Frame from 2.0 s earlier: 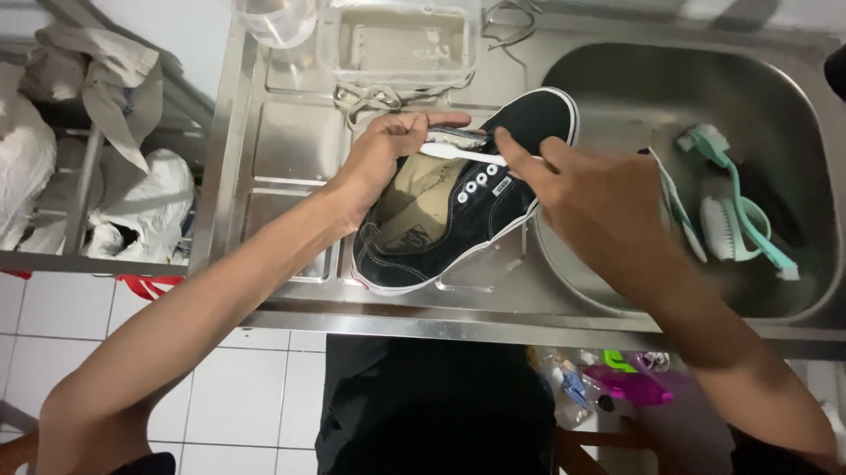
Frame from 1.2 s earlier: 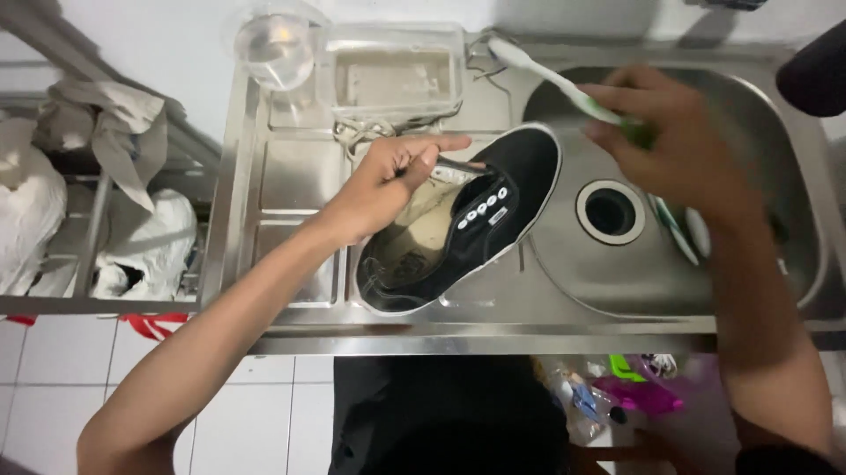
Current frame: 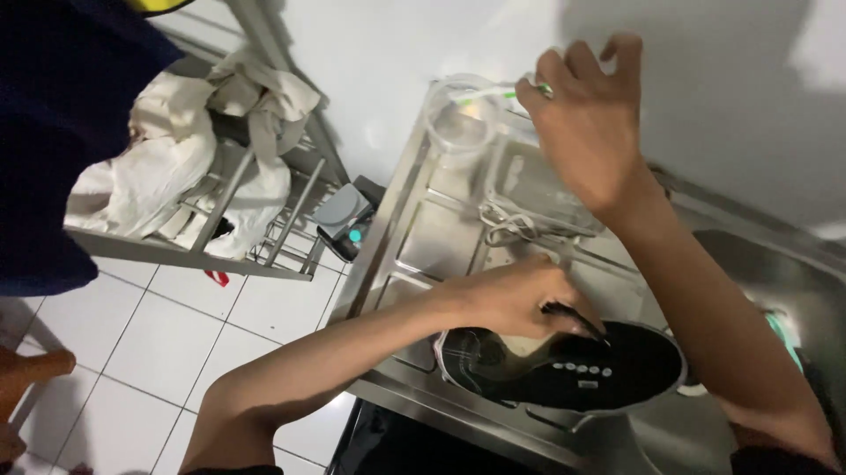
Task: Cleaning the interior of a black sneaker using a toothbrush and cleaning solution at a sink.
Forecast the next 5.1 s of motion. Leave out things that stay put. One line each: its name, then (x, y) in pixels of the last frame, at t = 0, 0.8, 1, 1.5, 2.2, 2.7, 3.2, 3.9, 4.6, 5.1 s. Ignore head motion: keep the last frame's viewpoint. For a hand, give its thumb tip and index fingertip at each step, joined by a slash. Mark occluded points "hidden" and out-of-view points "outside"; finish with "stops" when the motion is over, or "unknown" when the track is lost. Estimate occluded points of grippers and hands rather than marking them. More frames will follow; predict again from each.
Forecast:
black canvas sneaker: (558, 365) (565, 384) (561, 384) (558, 377) (563, 361) (563, 356) (562, 351) (562, 355) stops
white and green toothbrush: (518, 92) (574, 156) (615, 191) (671, 358) (654, 349) (635, 346) (626, 345) (636, 343) (634, 350) (646, 349)
left hand: (580, 338)/(605, 334) (587, 358)/(614, 358) (571, 355)/(592, 337) (568, 327)/(594, 331) (555, 307)/(587, 316) (555, 305)/(583, 312) (548, 300)/(579, 309) (546, 310)/(582, 310) stops
right hand: (578, 83)/(534, 95) (588, 168)/(570, 146) (615, 213)/(597, 199) (686, 368)/(676, 351) (694, 359)/(650, 335) (683, 368)/(637, 333) (683, 364)/(634, 325) (700, 370)/(640, 326) (683, 371)/(633, 328) (700, 375)/(640, 328)

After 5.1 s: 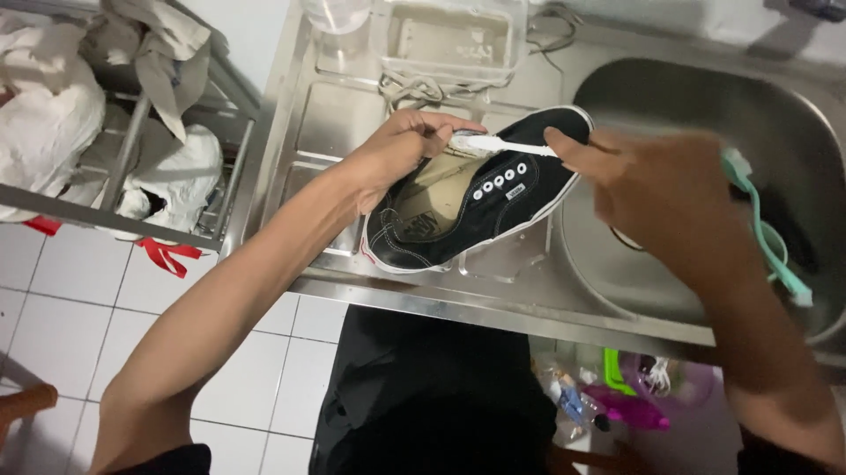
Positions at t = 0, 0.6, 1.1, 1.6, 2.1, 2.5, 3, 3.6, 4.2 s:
black canvas sneaker: (477, 190) (475, 190) (480, 189) (478, 187) (469, 184) (467, 182) (486, 201) (476, 211) (450, 206)
white and green toothbrush: (560, 153) (542, 158) (538, 170) (585, 163) (611, 126) (579, 135) (548, 191) (496, 241) (466, 255)
left hand: (451, 133)/(485, 130) (449, 132)/(482, 128) (450, 138)/(485, 129) (455, 126)/(488, 129) (435, 145)/(456, 129) (461, 136)/(472, 102) (460, 179)/(463, 130) (447, 158)/(475, 136) (446, 149)/(478, 137)
right hand: (617, 160)/(549, 132) (596, 163)/(533, 136) (592, 172)/(536, 143) (604, 163)/(582, 155) (625, 146)/(614, 112) (613, 162)/(571, 124) (592, 222)/(566, 195) (494, 285)/(501, 260) (451, 286)/(458, 277)

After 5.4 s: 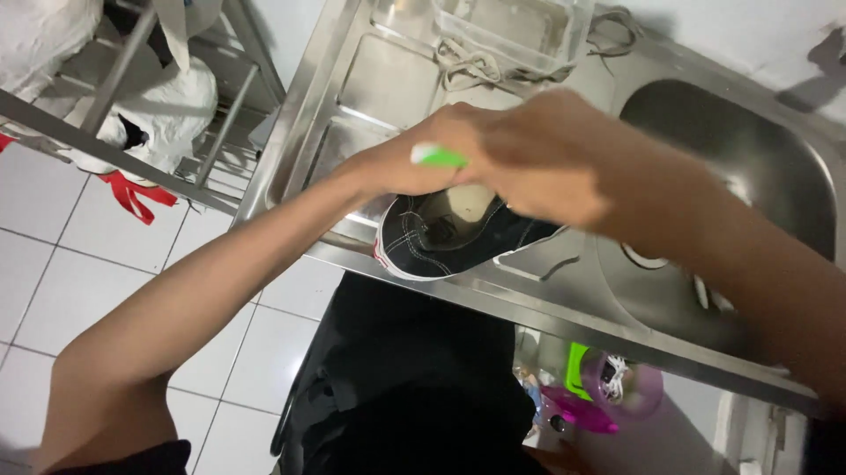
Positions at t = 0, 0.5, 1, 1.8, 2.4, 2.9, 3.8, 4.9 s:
black canvas sneaker: (489, 218) (497, 212) (495, 202) stops
white and green toothbrush: (469, 161) (469, 123) (484, 117) (476, 134) (477, 129) (471, 132) (465, 126) (435, 89)
left hand: (485, 169)/(499, 171) (482, 158)/(491, 165) (506, 152)/(500, 148) (511, 153)/(505, 168) (504, 162)/(496, 161) (493, 132)/(494, 152) (494, 142)/(479, 152) (469, 169)/(475, 175)
right hand: (510, 152)/(480, 154) (469, 139)/(475, 126) (475, 151)/(494, 131) (474, 145)/(476, 132) (475, 133)/(479, 128) (480, 139)/(476, 129) (462, 145)/(477, 139) (417, 109)/(429, 81)

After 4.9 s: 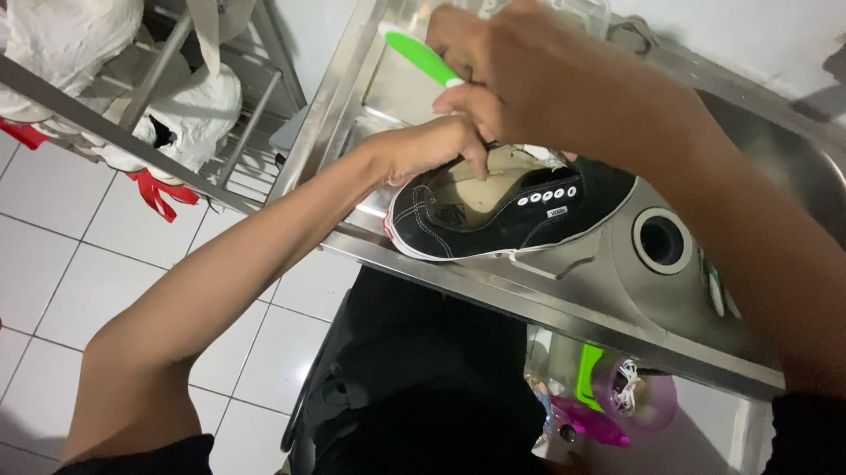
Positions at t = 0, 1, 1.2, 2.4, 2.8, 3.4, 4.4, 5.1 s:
black canvas sneaker: (510, 202) (512, 200) (515, 202) (509, 201) (511, 201) (507, 206) (503, 204) (530, 211)
white and green toothbrush: (460, 87) (485, 89) (464, 95) (464, 108) (482, 114) (471, 127) (457, 135) (731, 65)
left hand: (487, 168)/(492, 174) (494, 168)/(513, 145) (493, 169)/(510, 173) (470, 183)/(473, 162) (471, 185)/(488, 163) (470, 187)/(499, 156) (464, 181)/(482, 172) (552, 176)/(591, 156)
right hand: (442, 106)/(455, 80) (501, 100)/(483, 80) (448, 108)/(464, 91) (462, 121)/(456, 98) (461, 115)/(467, 108) (463, 128)/(460, 129) (444, 111)/(454, 144) (709, 51)/(758, 20)

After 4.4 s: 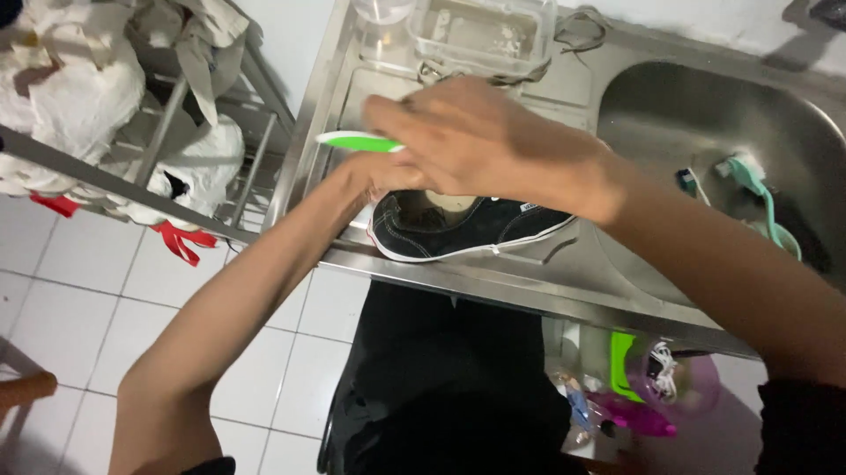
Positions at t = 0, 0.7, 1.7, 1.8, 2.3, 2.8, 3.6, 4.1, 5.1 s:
black canvas sneaker: (484, 206) (493, 206) (498, 206) (498, 205) (489, 209) (486, 201) (508, 196) (552, 183) (559, 197)
white and green toothbrush: (407, 148) (634, 46) (623, 122) (605, 104) outside outside (596, 119) (593, 144) (598, 167)
left hand: (443, 190)/(460, 179) (506, 171)/(538, 147) (508, 146)/(531, 148) (507, 149)/(528, 148) (501, 146)/(520, 148) (502, 166)/(521, 146) (485, 154)/(520, 129) (515, 148)/(527, 95) (530, 148)/(560, 171)
right hand: (393, 129)/(405, 156) (614, 38)/(644, 5) (631, 130)/(629, 97) (612, 115)/(601, 81) outside outside (610, 82)/(617, 96) (605, 142)/(618, 137) (575, 181)/(621, 157)

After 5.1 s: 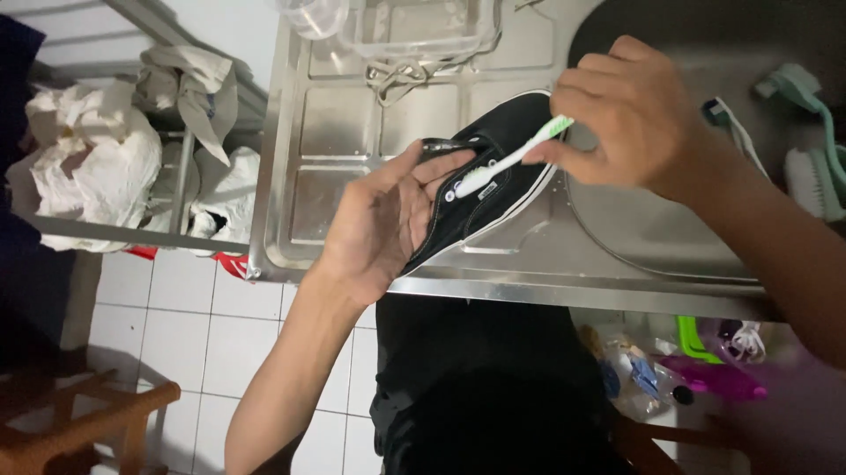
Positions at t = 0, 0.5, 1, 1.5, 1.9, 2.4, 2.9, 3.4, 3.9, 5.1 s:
black canvas sneaker: (476, 187) (455, 172) (452, 166) stops
white and green toothbrush: (545, 135) (524, 161) (531, 164) (531, 169) (558, 117) (557, 109) (546, 141) (534, 152) (539, 151) (559, 116)
left hand: (425, 146)/(478, 157) (392, 153)/(458, 153) (397, 159)/(447, 151) (394, 161)/(452, 152) (390, 161)/(446, 151) (385, 158)/(447, 144) (385, 156)/(447, 147) (383, 158)/(450, 144) (381, 156)/(454, 143) (385, 146)/(460, 148)
right hand: (520, 156)/(570, 116) (509, 175)/(572, 152) (520, 164)/(580, 149) (518, 164)/(568, 156) (530, 141)/(597, 130) (532, 124)/(583, 116) (530, 138)/(573, 137) (532, 140)/(567, 152) (530, 147)/(571, 152) (552, 131)/(589, 115)

